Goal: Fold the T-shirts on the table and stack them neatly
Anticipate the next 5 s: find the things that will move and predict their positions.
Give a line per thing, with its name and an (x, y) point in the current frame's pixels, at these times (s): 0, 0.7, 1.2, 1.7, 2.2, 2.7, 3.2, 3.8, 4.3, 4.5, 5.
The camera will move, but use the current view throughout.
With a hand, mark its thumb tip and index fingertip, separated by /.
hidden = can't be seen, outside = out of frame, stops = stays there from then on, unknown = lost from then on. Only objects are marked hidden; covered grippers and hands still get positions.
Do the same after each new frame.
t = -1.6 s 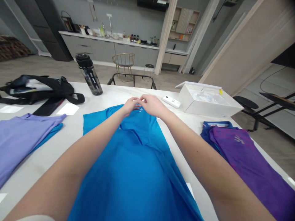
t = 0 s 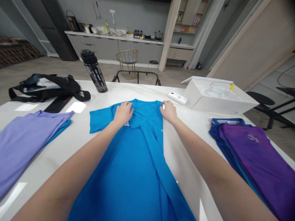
bright blue T-shirt: (134, 160) (128, 179) (123, 196) outside outside (119, 214) (122, 208) (119, 209) (126, 186) (129, 184) (128, 173)
left hand: (133, 109)/(134, 105) (152, 186)/(157, 176) outside outside outside outside outside outside (143, 218)/(145, 193) (146, 189)/(149, 171) (144, 142)/(145, 134)
right hand: (162, 107)/(161, 104) (162, 190)/(163, 178) outside outside outside outside outside outside (161, 189)/(161, 187) (157, 173)/(158, 173) (155, 139)/(152, 138)

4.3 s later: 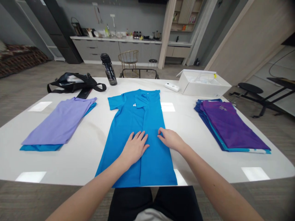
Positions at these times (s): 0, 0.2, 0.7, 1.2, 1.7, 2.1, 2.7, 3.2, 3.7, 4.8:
bright blue T-shirt: (138, 133) (140, 132) (138, 131) (139, 130) (139, 128) (138, 127) (136, 123) (146, 126) (148, 127) (149, 125)
left hand: (149, 143)/(150, 135) (150, 131)/(151, 125) (148, 112)/(148, 109) (138, 96)/(136, 95) (129, 94)/(128, 94) (113, 97)/(110, 97) (114, 84)/(112, 87) (149, 87)/(150, 89) (139, 95)/(141, 95) (143, 94)/(143, 92)
right hand: (159, 135)/(159, 135) (156, 127)/(158, 128) (155, 111)/(153, 111) (158, 92)/(158, 90) (157, 90)/(157, 90) (135, 92)/(134, 90) (135, 89)/(135, 90) (156, 89)/(157, 93) (152, 98)/(155, 98) (157, 95)/(160, 95)

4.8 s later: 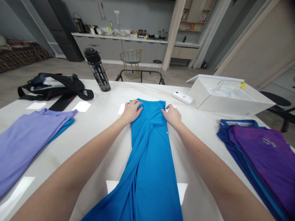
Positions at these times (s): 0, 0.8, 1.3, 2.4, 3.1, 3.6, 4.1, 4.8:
bright blue T-shirt: (148, 157) (148, 186) (148, 204) (149, 213) (150, 219) outside (151, 220) (151, 204)
left hand: (142, 107)/(143, 104) (136, 179)/(134, 169) outside outside outside outside outside outside/(148, 208)
right hand: (163, 109)/(166, 109) (142, 166)/(136, 160) (150, 180)/(145, 168) outside outside outside outside outside

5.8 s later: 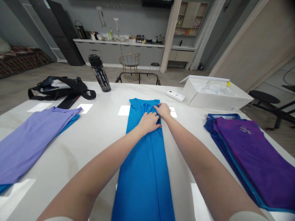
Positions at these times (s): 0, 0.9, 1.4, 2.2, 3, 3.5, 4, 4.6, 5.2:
bright blue T-shirt: (145, 153) (145, 159) (145, 171) (144, 188) (144, 187) (144, 181) (145, 182) (143, 186) (144, 151)
left hand: (161, 124)/(157, 120) (148, 132)/(152, 126) (146, 191)/(152, 183) outside outside outside outside outside (122, 148)/(123, 149)
right hand: (155, 106)/(157, 107) (154, 121)/(153, 119) (155, 171)/(153, 164) outside outside outside outside outside (160, 151)/(158, 148)

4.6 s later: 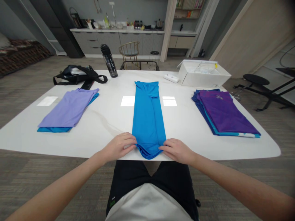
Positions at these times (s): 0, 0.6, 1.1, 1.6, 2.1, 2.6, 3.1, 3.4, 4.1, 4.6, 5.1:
bright blue T-shirt: (148, 118) (148, 105) (147, 98) (149, 100) (149, 98) (148, 99) (148, 97) (148, 96) (147, 93) (147, 95) (147, 100)
left hand: (134, 146)/(138, 145) (135, 102)/(135, 104) (137, 82)/(137, 84) (141, 82)/(143, 81) (145, 85)/(143, 81) (148, 87)/(147, 85) (148, 91)/(148, 88) (147, 95)/(146, 90) (147, 103)/(147, 98) (138, 110)/(140, 106) (134, 116)/(137, 117)
right hand: (163, 151)/(159, 148) (158, 104)/(156, 104) (155, 84)/(154, 85) (155, 82)/(155, 83) (157, 82)/(156, 79) (150, 84)/(149, 84) (149, 90)/(149, 86) (153, 93)/(154, 90) (151, 103)/(151, 97) (158, 109)/(157, 106) (161, 114)/(159, 114)

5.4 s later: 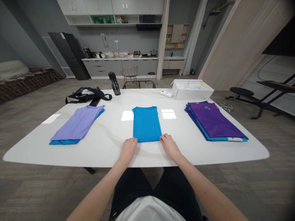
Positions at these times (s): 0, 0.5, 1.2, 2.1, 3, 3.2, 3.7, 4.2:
bright blue T-shirt: (147, 124) (147, 133) (148, 133) (148, 134) (155, 131) (168, 134) (227, 138) (225, 121)
left hand: (133, 144)/(137, 144) (138, 144)/(139, 141) (137, 116)/(133, 112) (137, 117)/(135, 114) (151, 112)/(152, 110) (165, 114)/(167, 112) (211, 118)/(211, 116) (212, 102)/(210, 99)
right hand: (161, 140)/(159, 141) (160, 143)/(159, 140) (154, 114)/(158, 112) (155, 116)/(155, 112) (172, 118)/(169, 118) (187, 123)/(184, 123) (257, 128)/(252, 124) (233, 100)/(233, 98)

